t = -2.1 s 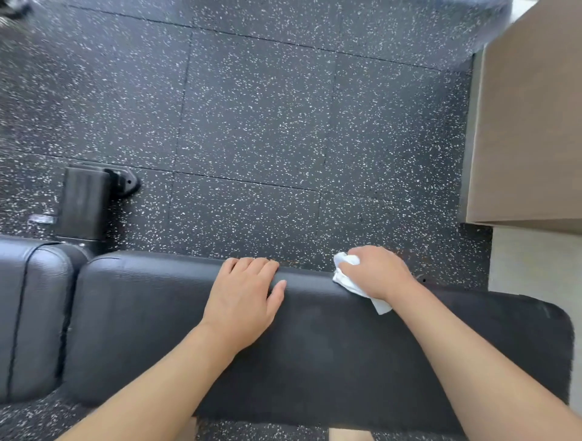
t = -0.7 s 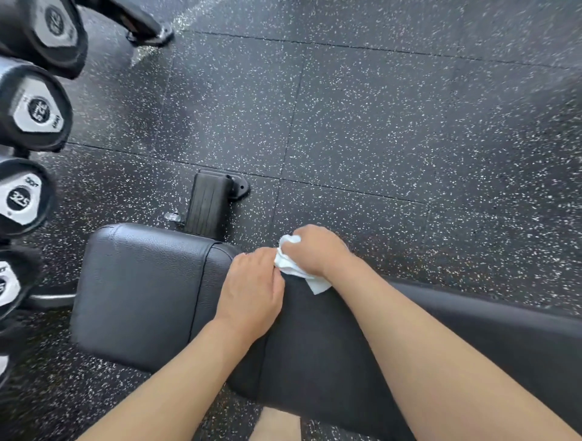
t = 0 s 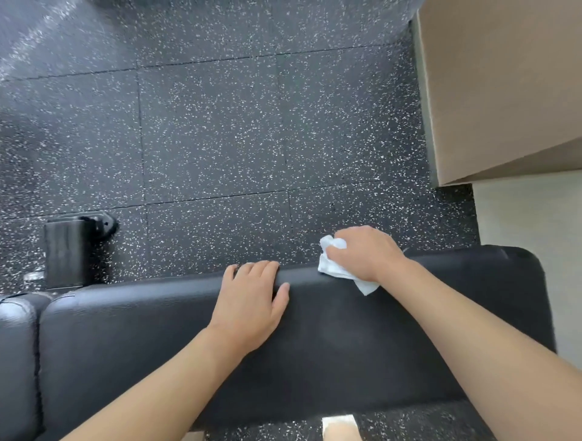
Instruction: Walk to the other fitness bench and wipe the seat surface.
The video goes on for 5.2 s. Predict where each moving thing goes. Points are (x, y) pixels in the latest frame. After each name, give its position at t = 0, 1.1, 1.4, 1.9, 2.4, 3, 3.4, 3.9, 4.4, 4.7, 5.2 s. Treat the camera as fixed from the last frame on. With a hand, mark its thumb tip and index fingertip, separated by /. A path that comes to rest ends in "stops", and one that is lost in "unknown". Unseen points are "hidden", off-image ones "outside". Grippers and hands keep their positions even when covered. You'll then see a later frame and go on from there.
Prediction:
white tissue paper: (339, 265) (552, 348) (539, 288) (566, 367) (468, 399) (542, 382) (500, 397) (522, 389) (368, 409) (351, 408) (421, 397)
left hand: (285, 283)/(277, 265) (511, 278)/(498, 243) (506, 277)/(496, 244) (518, 281)/(505, 246) (521, 280)/(502, 245) (517, 280)/(508, 250) (515, 279)/(506, 248) (516, 278)/(507, 247) (500, 284)/(512, 254) (379, 323)/(406, 295) (346, 326)/(379, 303)
right hand: (336, 244)/(346, 259) (571, 340)/(573, 361) (547, 272)/(552, 294) outside/(573, 390) (483, 411)/(464, 418) (566, 395)/(543, 397) (521, 411)/(495, 409) (546, 404)/(522, 404) (389, 426)/(366, 418) (370, 421)/(352, 426) (443, 414)/(420, 411)

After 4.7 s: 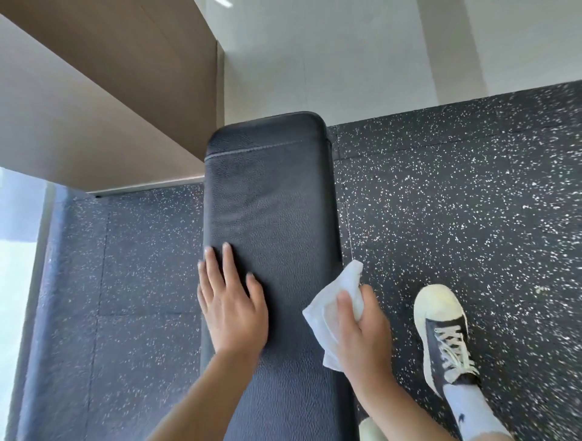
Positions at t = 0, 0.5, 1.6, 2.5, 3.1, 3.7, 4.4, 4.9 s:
white tissue paper: (329, 313) (324, 236) (327, 240) (326, 227) (341, 348) (343, 399) (332, 319) (335, 347)
left hand: (247, 278)/(226, 249) (252, 310)/(231, 275) (253, 313)/(228, 277) (251, 310)/(229, 276) (253, 309)/(233, 275) (253, 311)/(234, 276) (251, 311)/(232, 276) (257, 343)/(249, 310)
right hand: (342, 294)/(352, 312) (336, 218)/(342, 236) (339, 218)/(342, 234) (343, 206)/(342, 225) (356, 328)/(350, 339) (355, 382)/(357, 390) (345, 303)/(352, 319) (349, 329)/(354, 342)

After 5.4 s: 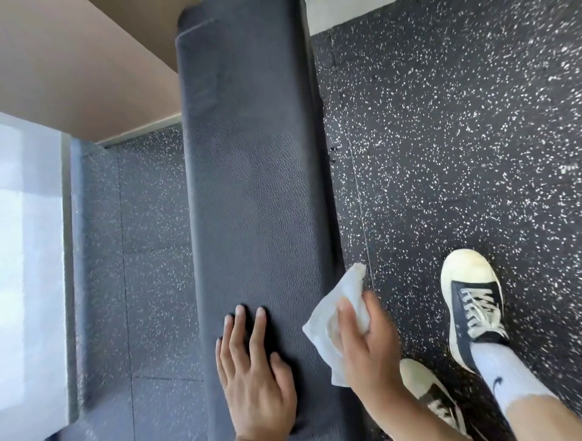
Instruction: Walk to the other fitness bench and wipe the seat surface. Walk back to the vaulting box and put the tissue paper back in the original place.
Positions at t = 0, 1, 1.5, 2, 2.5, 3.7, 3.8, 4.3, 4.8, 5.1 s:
white tissue paper: (332, 322) (339, 308) (336, 331) (243, 262) (274, 249) hidden hidden hidden hidden hidden
left hand: (274, 354)/(259, 309) (270, 353)/(255, 311) (271, 353)/(256, 311) (273, 354)/(260, 318) (237, 367)/(236, 342) unknown
right hand: (344, 303)/(349, 318) (355, 284)/(351, 302) (349, 310)/(352, 328) (239, 259)/(234, 238) (268, 243)/(290, 234) unknown

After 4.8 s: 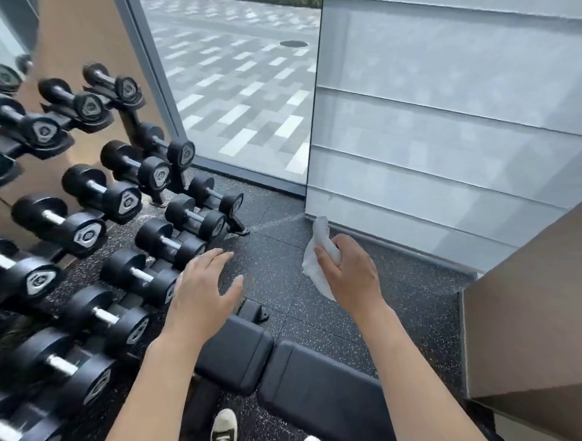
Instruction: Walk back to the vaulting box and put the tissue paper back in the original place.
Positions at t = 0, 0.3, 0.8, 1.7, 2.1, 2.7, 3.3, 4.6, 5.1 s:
white tissue paper: (318, 258) (234, 285) outside hidden hidden hidden hidden hidden hidden
left hand: (239, 276)/(231, 254) (140, 333)/(126, 305) outside unknown
right hand: (320, 248)/(332, 258) (231, 275)/(247, 284) outside unknown

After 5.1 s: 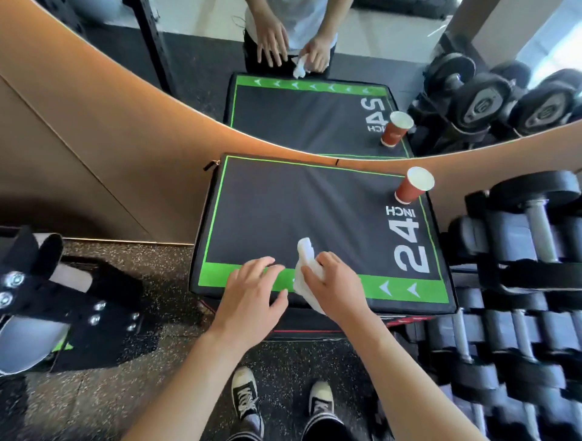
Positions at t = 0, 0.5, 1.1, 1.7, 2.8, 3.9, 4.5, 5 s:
white tissue paper: (306, 274) (307, 269) (325, 265) (327, 268) (335, 259) (322, 241) stops
left hand: (283, 290)/(281, 267) (295, 281)/(292, 263) (317, 290)/(312, 276) (318, 280)/(313, 271) (323, 269)/(315, 246) (311, 274)/(316, 267) (320, 275)/(314, 267) (307, 274)/(317, 263)
right hand: (307, 266)/(323, 276) (305, 264)/(318, 263) (345, 268)/(346, 259) (342, 248)/(341, 245) (359, 276)/(357, 275) (339, 265)/(332, 259) (329, 271)/(327, 265) (317, 272)/(327, 259)

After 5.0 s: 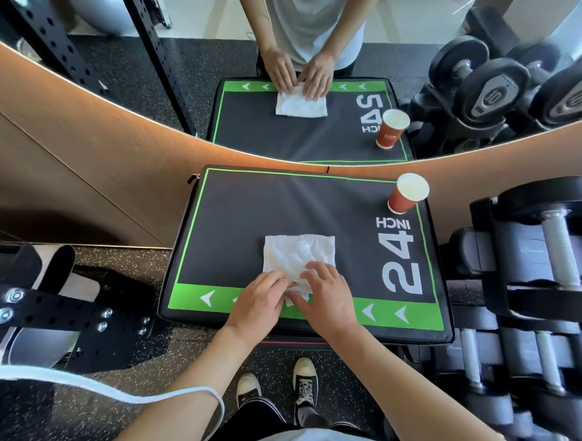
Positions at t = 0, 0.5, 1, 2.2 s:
white tissue paper: (298, 260) (298, 266) (297, 278) (230, 191)
left hand: (279, 298)/(290, 286) (268, 288)/(284, 286) (289, 293)/(286, 265) (218, 199)/(226, 178)
right hand: (291, 295)/(304, 280) (335, 283)/(315, 277) (308, 294)/(303, 270) (236, 204)/(240, 185)

